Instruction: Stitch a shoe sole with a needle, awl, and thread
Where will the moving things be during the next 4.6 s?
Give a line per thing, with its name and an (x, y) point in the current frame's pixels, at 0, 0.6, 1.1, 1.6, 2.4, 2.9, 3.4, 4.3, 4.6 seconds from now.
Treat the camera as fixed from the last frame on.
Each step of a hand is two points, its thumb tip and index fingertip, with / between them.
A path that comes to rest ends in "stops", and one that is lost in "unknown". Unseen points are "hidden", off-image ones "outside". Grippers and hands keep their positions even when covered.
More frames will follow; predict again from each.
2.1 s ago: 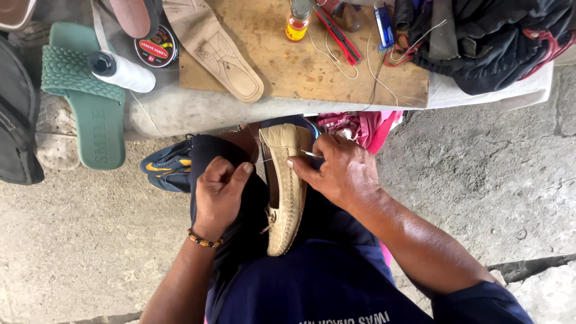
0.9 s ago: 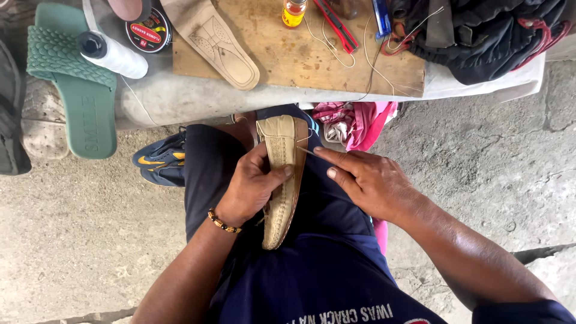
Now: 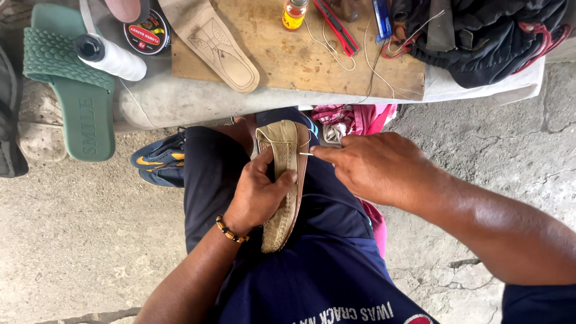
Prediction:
stitching awl: (310, 155) (310, 152) (308, 150) (306, 149) (308, 137) (310, 130) (317, 144) (334, 183) (341, 198)
white stitching thread: (306, 140) (267, 158) (280, 150) (295, 141) (300, 136) (299, 134) (301, 141) (300, 149) (302, 148)
left hand: (292, 171)/(289, 156) (244, 167)/(245, 163) (283, 162)/(288, 149) (280, 152)/(265, 125) (203, 158)/(189, 142) (295, 174)/(263, 126) (295, 171)/(273, 125) (281, 167)/(268, 142) (275, 161)/(272, 154)
right hand: (341, 162)/(316, 153) (333, 160)/(318, 151) (310, 160)/(319, 153) (298, 177)/(305, 177) (287, 159)/(308, 157) (324, 134)/(313, 130) (323, 148)/(313, 141) (316, 158)/(318, 173) (339, 150)/(337, 163)

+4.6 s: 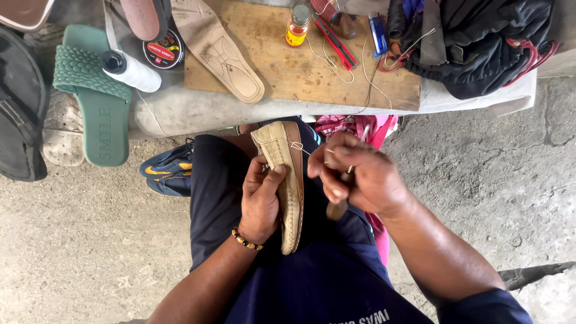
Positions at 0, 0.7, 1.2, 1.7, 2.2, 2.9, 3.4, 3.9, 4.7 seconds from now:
stitching awl: (339, 200) (335, 171) (333, 156) (309, 164) (308, 165) (299, 160) (312, 161) (307, 161) (353, 143)
white stitching thread: (301, 148) (300, 154) (300, 147) (300, 147) (300, 147) (300, 147) (261, 166) (282, 158) (313, 145)
left hand: (278, 167)/(275, 161) (235, 174)/(229, 194) (299, 173)/(292, 166) (296, 176)/(292, 164) (290, 178)/(288, 167) (287, 179)/(285, 168) (244, 171)/(249, 171) (286, 170)/(291, 160) (279, 167)/(275, 145)
right hand: (337, 154)/(335, 166) (293, 168)/(319, 169) (320, 159)/(317, 146) (326, 177)/(310, 158) (330, 177)/(311, 161) (322, 164)/(302, 159) (329, 168)/(314, 159) (311, 166)/(314, 165) (351, 133)/(355, 151)

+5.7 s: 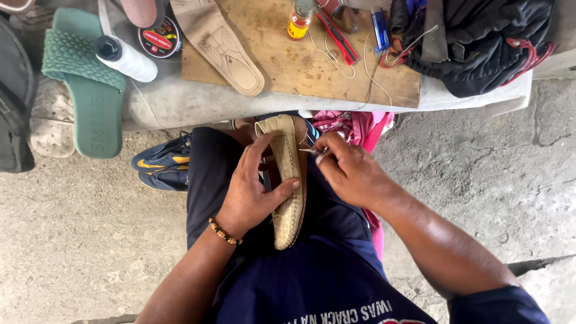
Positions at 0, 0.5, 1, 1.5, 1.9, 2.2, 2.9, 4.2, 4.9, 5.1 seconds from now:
stitching awl: (317, 152) (317, 145) (316, 152) (316, 159) (312, 140) (317, 151) hidden hidden (326, 150) (311, 162)
left hand: (298, 179)/(270, 130) (297, 182)/(273, 136) (292, 175)/(287, 173) (290, 173)/(286, 177) (289, 173)/(285, 177) (291, 171)/(287, 175) (288, 167)/(289, 165) (253, 156)/(248, 167) (301, 179)/(291, 165) (300, 175)/(293, 167)
right hand: (320, 157)/(315, 150) (331, 148)/(321, 146) (326, 156)/(328, 157) (320, 166)/(323, 163) (330, 145)/(316, 137) (327, 153)/(315, 147) (317, 138)/(310, 133) (291, 162)/(314, 154) (334, 168)/(321, 156) (330, 179)/(312, 157)

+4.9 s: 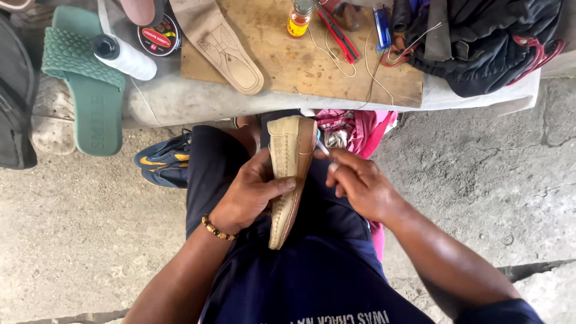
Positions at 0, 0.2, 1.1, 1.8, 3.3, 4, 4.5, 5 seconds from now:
stitching awl: (324, 149) (309, 161) (304, 159) (312, 156) hidden (319, 155) (318, 158) (318, 160)
white stitching thread: (304, 153) (304, 153) (304, 153) (265, 159) (304, 151) (308, 150) (306, 151) (304, 153)
left hand: (299, 179)/(289, 164) (298, 175)/(291, 166) (292, 183)/(288, 169) (250, 169)/(252, 162) (277, 162)/(277, 163) (287, 165)/(277, 161) (286, 164)/(278, 170) (282, 163)/(274, 171)
right hand: (333, 167)/(319, 155) (327, 178)/(310, 156) (339, 167)/(312, 159) (329, 161)/(316, 154) (286, 174)/(306, 168) (325, 161)/(321, 153) (321, 162)/(312, 156) (326, 163)/(317, 158)

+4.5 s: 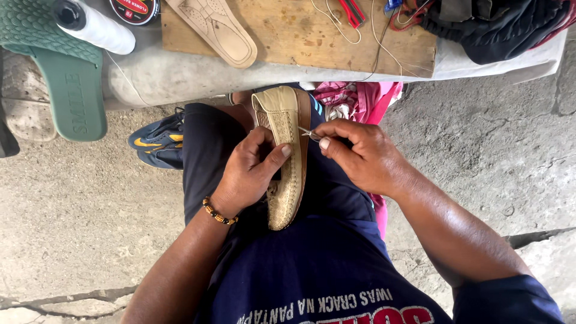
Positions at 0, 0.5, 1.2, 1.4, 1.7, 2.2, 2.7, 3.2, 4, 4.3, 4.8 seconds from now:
stitching awl: (320, 139) (320, 140) (321, 144) (321, 144) (321, 144) (320, 144) (320, 143) (315, 137) (317, 134) (327, 141) (356, 168)
right hand: (324, 142)/(313, 137) (329, 143)/(318, 137) (328, 147)/(319, 141) (328, 147)/(319, 141) (328, 146)/(318, 142) (328, 147)/(318, 142) (328, 146)/(318, 142) (318, 143)/(313, 142) (325, 135)/(315, 130) (337, 145)/(328, 140) (346, 147)/(333, 137)

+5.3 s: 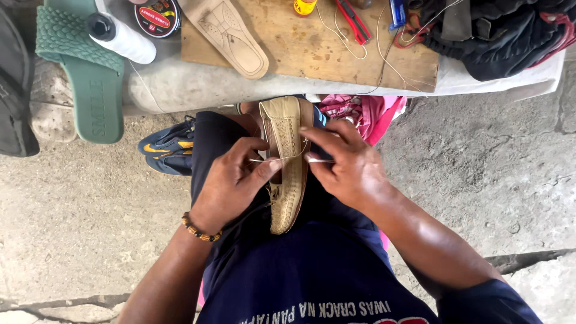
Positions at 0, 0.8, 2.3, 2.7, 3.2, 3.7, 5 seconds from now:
stitching awl: (321, 161) (319, 148) (313, 159) (314, 157) (310, 156) (315, 153) (366, 174)
white stitching thread: (286, 157) (307, 144) (310, 146) (310, 146) (310, 146) (257, 154) (324, 135)
left hand: (276, 161)/(268, 148) (264, 157)/(251, 158) (299, 168)/(292, 160) (300, 167)/(295, 157) (297, 167)/(294, 163) (258, 166)/(256, 151) (272, 136)/(277, 150)
right hand: (309, 153)/(304, 132) (294, 151)/(318, 151) (337, 174)/(317, 154) (341, 171)/(320, 154) (343, 162)/(317, 155) (336, 158)/(323, 152) (373, 119)/(367, 146)

